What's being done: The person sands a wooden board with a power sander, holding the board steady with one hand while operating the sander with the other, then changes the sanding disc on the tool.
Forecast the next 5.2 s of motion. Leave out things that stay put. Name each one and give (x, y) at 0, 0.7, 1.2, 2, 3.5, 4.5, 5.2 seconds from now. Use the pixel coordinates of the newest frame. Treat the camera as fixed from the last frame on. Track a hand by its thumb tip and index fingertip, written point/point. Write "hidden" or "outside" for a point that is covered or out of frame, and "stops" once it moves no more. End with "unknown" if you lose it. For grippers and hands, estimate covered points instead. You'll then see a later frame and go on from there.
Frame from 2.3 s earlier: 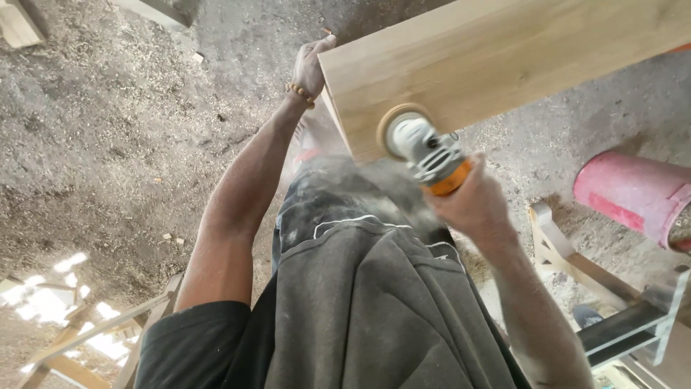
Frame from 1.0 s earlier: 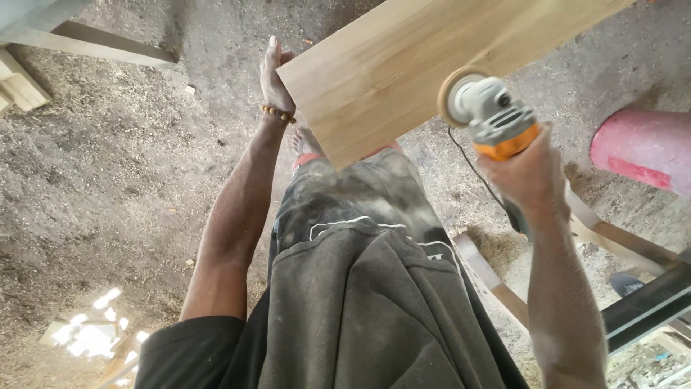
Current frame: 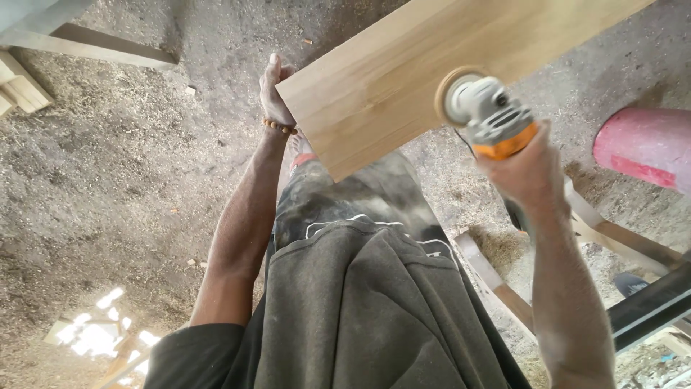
orange and gray power sander: (503, 138) (402, 150) (484, 120) (456, 135) (438, 94) (585, 46) (526, 79)
light wooden board with attached frame: (453, 59) (466, 54) (463, 53) (472, 56) (467, 51) (455, 85) (429, 104)
left hand: (272, 56)/(279, 88) (271, 59)/(292, 90) (278, 61)/(295, 94) (279, 63)/(293, 96) (276, 64)/(293, 94) (263, 127)/(284, 125) (315, 138)/(299, 146)
right hand: (479, 156)/(526, 126) (389, 174)/(423, 127) (451, 134)/(498, 108) (434, 155)/(478, 120) (413, 110)/(462, 68) (547, 63)/(609, 21) (503, 101)/(551, 67)

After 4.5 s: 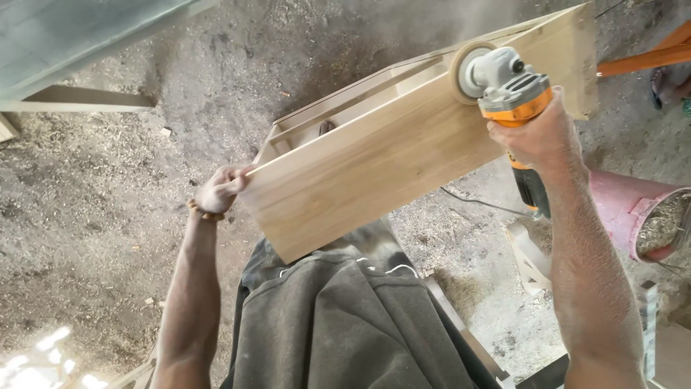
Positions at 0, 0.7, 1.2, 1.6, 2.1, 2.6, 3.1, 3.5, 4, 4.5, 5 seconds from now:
orange and gray power sander: (518, 117) (472, 141) (552, 111) (579, 105) (553, 110) (557, 102) (572, 110) (550, 127) (570, 100) (539, 131) (569, 140)
light wooden board with attached frame: (416, 140) (394, 156) (396, 156) (399, 151) (398, 151) (396, 150) (397, 152) (396, 150) (395, 150) (393, 143) (393, 141)
left hand: (238, 174)/(260, 171) (287, 185)/(273, 191) (296, 179)/(274, 187) (294, 178)/(275, 187) (295, 179)/(275, 187) (293, 176)/(268, 188) (292, 178)/(267, 189) (293, 175)/(272, 184) (289, 172)/(275, 180) (291, 169)/(273, 176) (288, 168)/(270, 176)
right hand: (488, 128)/(536, 97) (454, 159)/(493, 132) (535, 118)/(557, 98) (549, 107)/(566, 92) (522, 124)/(555, 102) (534, 115)/(574, 92) (540, 123)/(571, 103) (526, 141)/(569, 116) (542, 112)/(559, 93) (521, 143)/(546, 121) (541, 146)/(557, 131)

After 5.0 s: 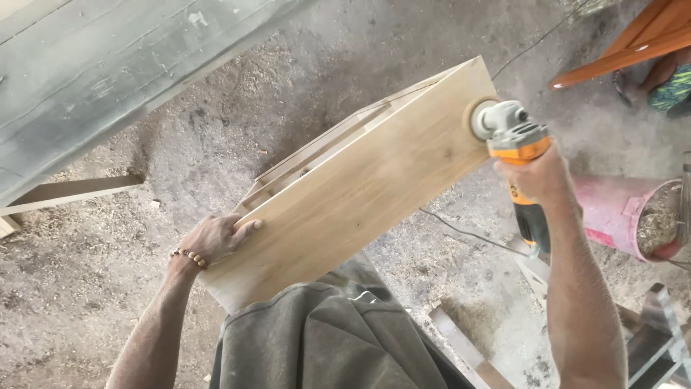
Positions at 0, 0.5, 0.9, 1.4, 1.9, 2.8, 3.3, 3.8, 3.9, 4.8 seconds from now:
orange and gray power sander: (521, 157) (508, 158) (403, 204) (503, 160) (363, 224) (356, 192) (435, 147) (402, 225) (425, 210) (391, 229)
light wooden board with attached frame: (358, 182) (362, 183) (372, 172) (367, 174) (376, 165) (376, 166) (367, 166) (365, 167) (362, 162) (351, 158)
left hand: (259, 224)/(246, 232) (261, 223)/(251, 224) (258, 218)/(250, 220) (257, 216)/(252, 217) (254, 193)/(244, 220) (245, 184)/(233, 215) (247, 188)/(232, 214) (261, 187)/(257, 192) (259, 184)/(257, 191) (264, 161)/(259, 176)
right hand: (497, 167)/(509, 150) (485, 167)/(494, 147) (399, 223)/(431, 180) (479, 169)/(500, 150) (365, 246)/(384, 207) (357, 217)/(376, 182) (419, 169)/(452, 137) (395, 240)/(428, 210) (411, 230)/(444, 200) (377, 251)/(408, 213)

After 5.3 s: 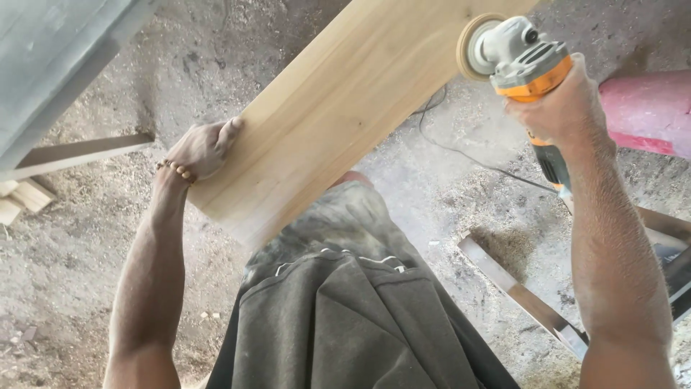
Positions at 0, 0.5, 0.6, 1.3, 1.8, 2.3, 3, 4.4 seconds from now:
orange and gray power sander: (536, 86) (441, 154) (425, 170) (529, 93) (520, 111) (550, 90) (545, 60) (533, 75)
light wooden board with attached frame: (356, 92) (368, 109) (361, 112) (361, 122) stops
left hand: (237, 119)/(228, 146) (251, 139)/(249, 152) (254, 139)/(249, 155) (254, 150)/(246, 163) (251, 149)/(239, 167) (251, 154)/(241, 166) (256, 156)/(248, 170) (253, 153)/(242, 165)
right hand: (506, 105)/(557, 66) (427, 177)/(466, 134) (419, 195)/(448, 151) (499, 111)/(528, 79) (502, 126)/(545, 95) (518, 111)/(549, 86) (518, 78)/(541, 54) (505, 96)/(523, 72)

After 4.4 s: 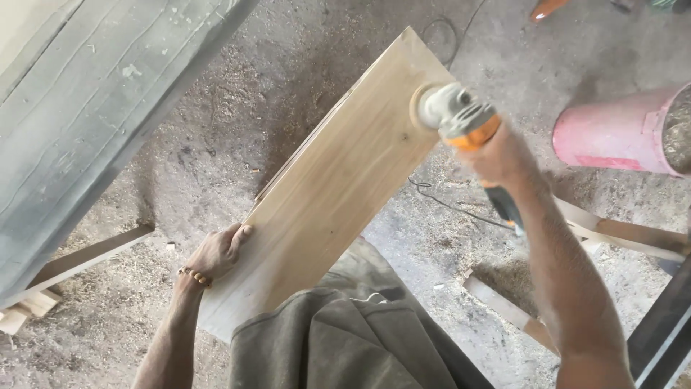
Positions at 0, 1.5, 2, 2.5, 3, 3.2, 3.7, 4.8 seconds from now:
orange and gray power sander: (474, 134) (494, 125) (469, 90) (495, 88) (468, 73) (465, 72) (508, 131) (403, 144)
left hand: (247, 228)/(239, 240) (253, 230)/(249, 244) (253, 231)/(249, 241) (254, 228)/(250, 241) (256, 227)/(254, 239) (251, 226)/(255, 234) (252, 224)/(255, 231) (255, 229)/(257, 223)
right hand: (454, 154)/(467, 132) (475, 143)/(506, 112) (449, 116)/(478, 78) (472, 109)/(500, 80) (448, 94)/(478, 63) (449, 95)/(473, 61) (488, 146)/(512, 123) (402, 169)/(425, 125)

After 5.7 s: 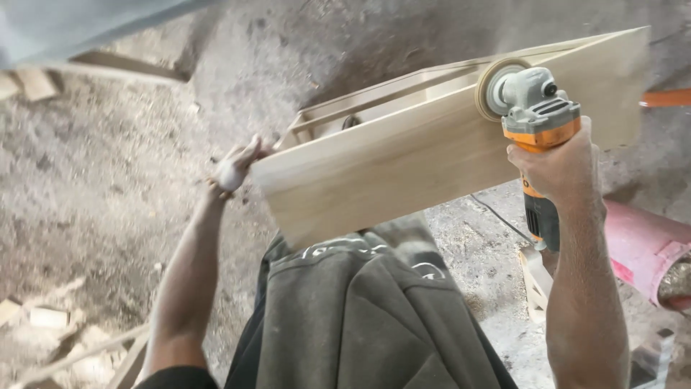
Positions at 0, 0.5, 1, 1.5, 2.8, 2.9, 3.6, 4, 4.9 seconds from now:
orange and gray power sander: (542, 138) (390, 151) (360, 186) (517, 162) (376, 192) (363, 203) (510, 172) (638, 157) (471, 157)
light wooden board with attached frame: (448, 140) (441, 126) (447, 117) (445, 136) (435, 108) (438, 103) (445, 111) (436, 122) (494, 129)
left hand: (255, 138)/(274, 155) (284, 115)/(298, 138) (278, 112)/(293, 134) (271, 122)/(282, 146) (272, 82)/(308, 106) (271, 82)/(307, 102) (261, 112)/(269, 115) (234, 129)/(240, 130) (303, 124)/(291, 99)
right hand: (510, 152)/(559, 126) (376, 172)/(410, 139) (353, 209)/(376, 177) (490, 184)/(532, 153) (369, 215)/(397, 182) (356, 222)/(384, 189) (485, 185)/(524, 163) (601, 161)/(654, 136) (451, 176)/(460, 140)

